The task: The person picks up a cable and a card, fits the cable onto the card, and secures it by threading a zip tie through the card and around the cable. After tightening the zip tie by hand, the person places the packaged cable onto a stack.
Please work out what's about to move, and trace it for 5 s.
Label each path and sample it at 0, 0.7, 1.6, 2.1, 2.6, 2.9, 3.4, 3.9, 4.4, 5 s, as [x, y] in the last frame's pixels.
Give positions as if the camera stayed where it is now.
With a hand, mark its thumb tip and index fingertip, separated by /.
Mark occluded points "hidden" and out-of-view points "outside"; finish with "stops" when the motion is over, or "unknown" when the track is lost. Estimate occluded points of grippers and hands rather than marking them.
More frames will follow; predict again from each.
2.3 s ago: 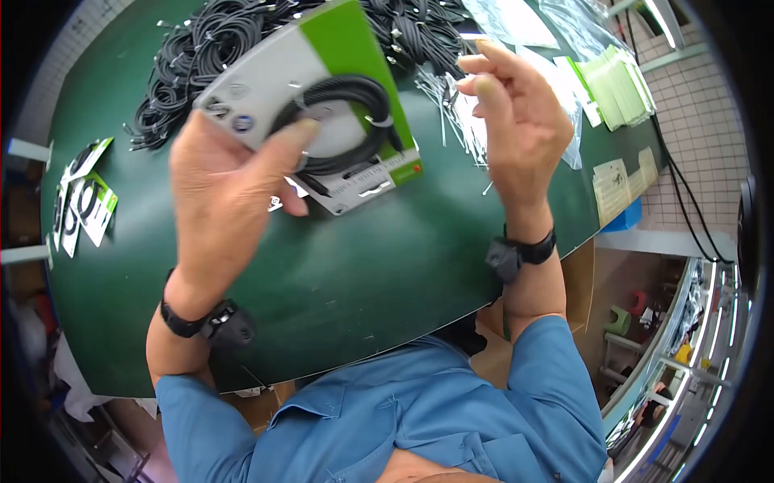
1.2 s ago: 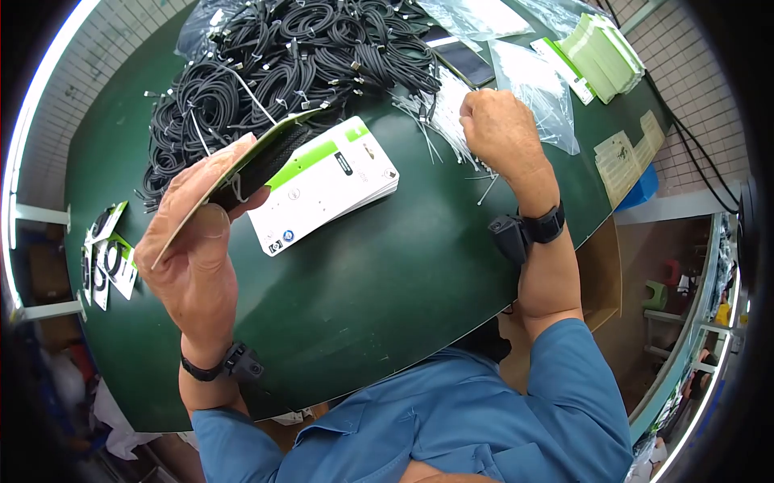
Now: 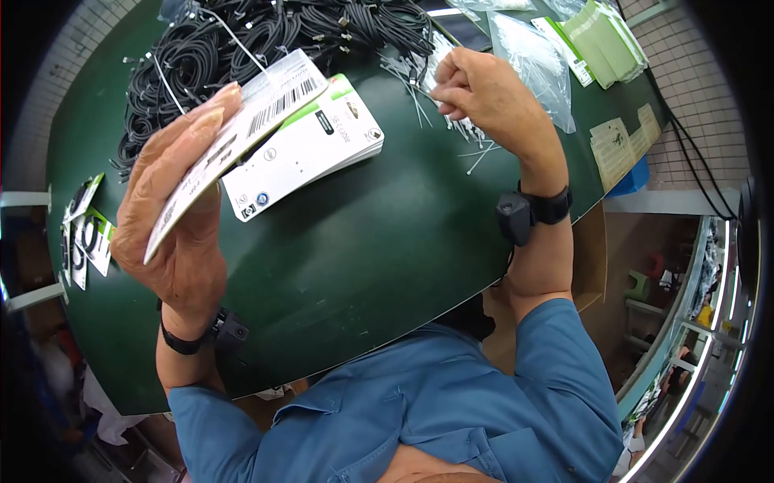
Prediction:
green and white packaging card: [232, 142] [256, 144] [242, 136] [262, 142] [260, 142] [261, 145] [251, 160] [226, 197] [316, 363] [324, 297]
white zip tie: [431, 99] [448, 109] [441, 134] [414, 173] [378, 192] [387, 180] [369, 189] [386, 244] [351, 331] [326, 271]
left hand: [192, 182]/[212, 108] [273, 168]/[236, 132] [280, 162]/[247, 145] [289, 175]/[259, 168] [286, 177]/[262, 169] [286, 179]/[263, 171] [295, 206]/[280, 192] [299, 241]/[284, 239] [298, 357]/[276, 344] [296, 255]/[302, 224]
right hand: [439, 88]/[432, 75] [449, 41]/[434, 39] [364, 129]/[350, 102] [341, 164]/[347, 150] [321, 179]/[325, 165] [322, 184]/[324, 165] [326, 203]/[317, 181] [327, 249]/[311, 219] [321, 351]/[289, 306] [315, 201]/[298, 196]

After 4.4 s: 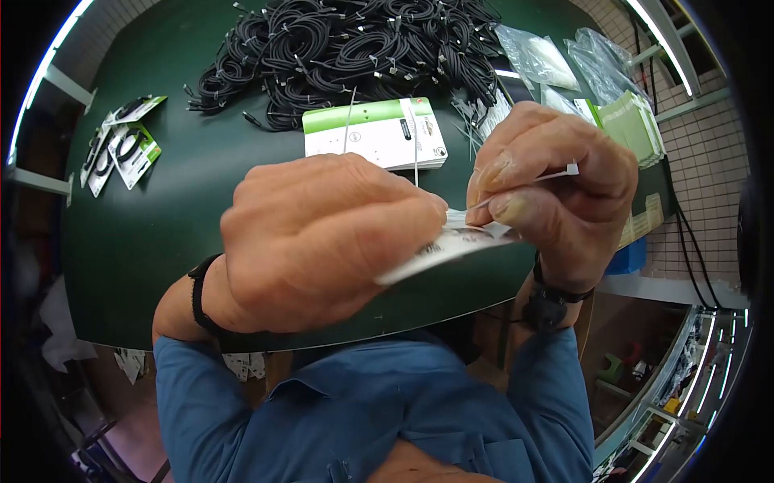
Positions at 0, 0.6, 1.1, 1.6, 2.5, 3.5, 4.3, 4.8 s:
green and white packaging card: [447, 242] [403, 242] [411, 165] [421, 138] [413, 138] [422, 163] stops
coiled black cable: hidden [404, 256] [412, 162] [424, 143] [419, 138] [427, 166] stops
white zip tie: [514, 188] [410, 223] [420, 125] [443, 142] [436, 150] [456, 118] [442, 159] [438, 162]
left hand: [424, 245]/[431, 217] [404, 197]/[408, 182] [390, 91]/[405, 91] [420, 118]/[422, 88] [410, 110]/[414, 87] [424, 137]/[426, 114] [420, 140]/[420, 111] [418, 142]/[417, 113]
right hand: [484, 208]/[482, 175] [430, 166]/[412, 161] [428, 154]/[417, 140] [434, 132]/[444, 123] [434, 178]/[459, 165] [452, 116]/[461, 98] [444, 156]/[449, 145] [442, 154]/[445, 144]

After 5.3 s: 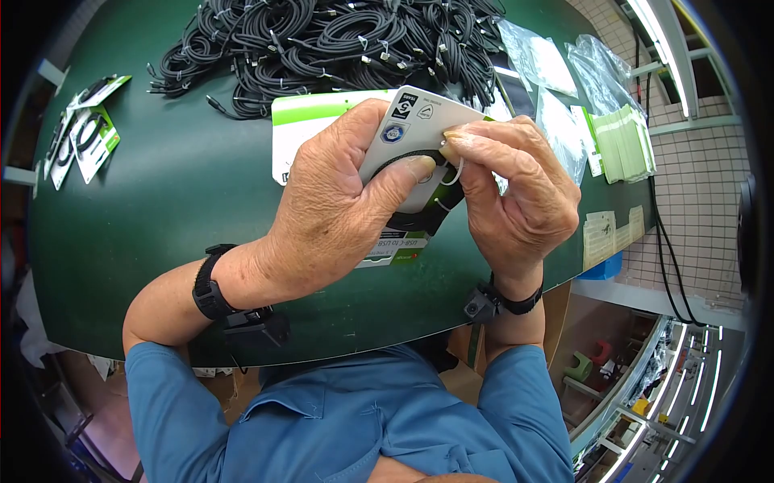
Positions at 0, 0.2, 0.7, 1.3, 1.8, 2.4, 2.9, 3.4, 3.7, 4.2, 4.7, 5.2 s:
green and white packaging card: [417, 184] [416, 182] [422, 189] [445, 210] [446, 223] [444, 219] [431, 226] [445, 223] [446, 206] [406, 167] [391, 173] [430, 152]
coiled black cable: [420, 191] [418, 188] [424, 194] [443, 219] [443, 232] [440, 227] [428, 232] [442, 232] [443, 216] [409, 170] [393, 176] [437, 139]
white zip tie: [457, 176] [451, 177] [460, 178] [465, 210] [458, 203] [444, 193] [433, 199] [446, 203] [428, 178] [418, 126] [404, 131] [455, 99]
left hand: [428, 164]/[426, 126] [425, 160]/[425, 124] [431, 167]/[433, 129] [442, 195]/[448, 153] [446, 207]/[454, 161] [457, 210]/[453, 154] [447, 212]/[440, 171] [450, 216]/[451, 170] [444, 189]/[447, 136] [421, 138]/[415, 93] [419, 143]/[401, 110] [429, 177]/[451, 116]
right hand: [456, 148]/[465, 136] [449, 153]/[456, 141] [468, 161]/[471, 128] [480, 149]/[463, 151] [457, 131]/[457, 138] [433, 145]/[452, 143] [425, 140]/[437, 143] [456, 121]/[446, 131] [504, 104]/[493, 112] [437, 164]/[426, 109] [417, 165]/[408, 117] [479, 124]/[454, 96]

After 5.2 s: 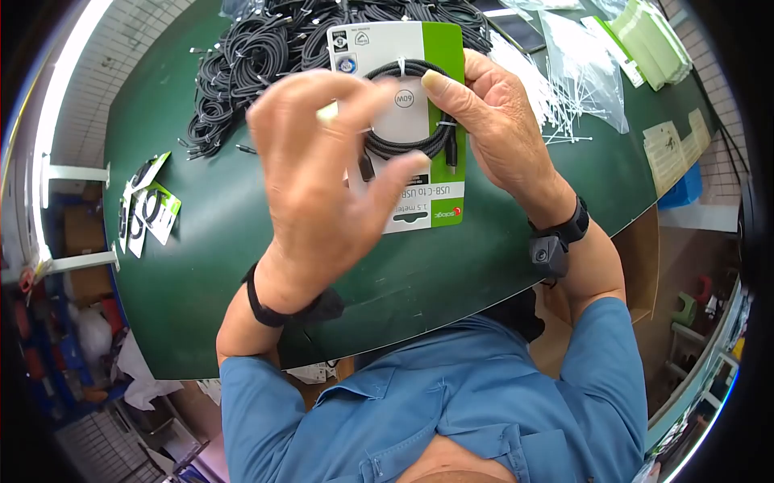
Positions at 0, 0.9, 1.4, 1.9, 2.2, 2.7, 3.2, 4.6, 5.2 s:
green and white packaging card: [403, 124] [412, 115] [423, 106] [428, 117] [430, 118] [393, 122] [399, 132] [334, 121] [125, 170]
coiled black cable: [404, 110] [410, 109] [424, 95] [431, 101] [430, 104] [398, 110] [407, 126] [329, 102] [113, 164]
white zip tie: [402, 66] [406, 70] [418, 52] [432, 54] [430, 58] [394, 65] [412, 80] [298, 66] hidden
left hand: [400, 149]/[377, 89] [425, 154]/[434, 142] [418, 142]/[418, 114] [410, 122]/[413, 106] [406, 113]/[419, 105] [387, 139]/[382, 115] [395, 155]/[385, 124] [295, 135]/[302, 127] [105, 186]/[113, 182]
right hand: [431, 79]/[406, 64] [428, 79]/[416, 72] [441, 60]/[423, 55] [447, 64]/[435, 50] [442, 67]/[429, 54] [432, 94]/[454, 59] [438, 91]/[450, 80] [430, 114]/[436, 92] [427, 96]/[424, 86]

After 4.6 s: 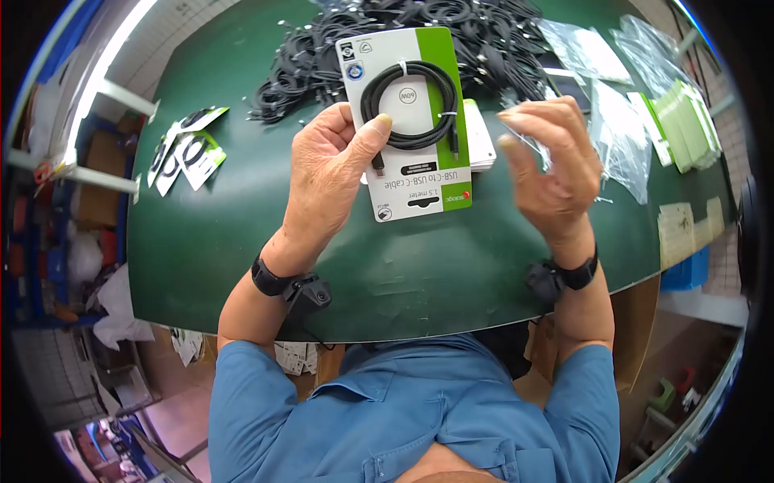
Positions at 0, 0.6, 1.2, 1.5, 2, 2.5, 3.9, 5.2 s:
green and white packaging card: [409, 123] [195, 102] [202, 87] stops
coiled black cable: [409, 106] [185, 92] [201, 84] stops
coiled black cable: hidden hidden hidden [556, 80] [541, 75] [531, 1] [445, 177] [497, 97]
left hand: [385, 120]/[388, 117] [167, 110]/[175, 110] [175, 123]/[172, 115] [480, 55]/[476, 51] [528, 88]/[528, 75] outside/[524, 6] [457, 125]/[455, 167] [478, 138]/[481, 105]
right hand: [495, 136]/[505, 120] [491, 124]/[491, 116] [579, 87]/[577, 82] [640, 94]/[635, 87] [630, 89]/[622, 82] [612, 84]/[601, 81] [482, 140]/[462, 138] [545, 91]/[497, 84]

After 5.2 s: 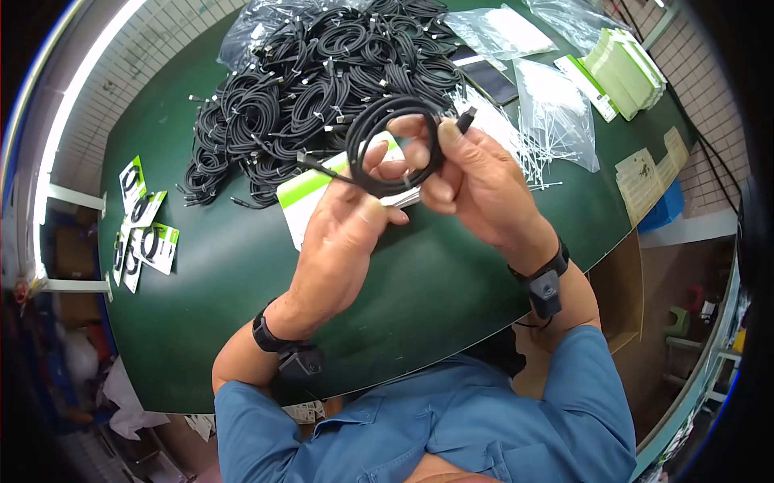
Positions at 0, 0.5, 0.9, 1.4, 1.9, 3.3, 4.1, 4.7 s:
coiled black cable: [393, 145] [363, 185] [367, 203] [368, 221] [375, 240] [385, 194] [381, 218] [363, 259]
left hand: [383, 198]/[383, 153] [298, 162]/[346, 137] [364, 201]/[372, 158] [375, 210]/[382, 188] [374, 229]/[378, 204] [413, 236]/[421, 207] [381, 260]/[401, 248] [357, 312]/[379, 302]
right hand: [447, 117]/[397, 120] [413, 141]/[364, 171] [394, 164]/[382, 204] [381, 209]/[390, 232] [381, 243]/[402, 261] [409, 176]/[395, 153] [413, 250]/[391, 223] [409, 305]/[403, 284]

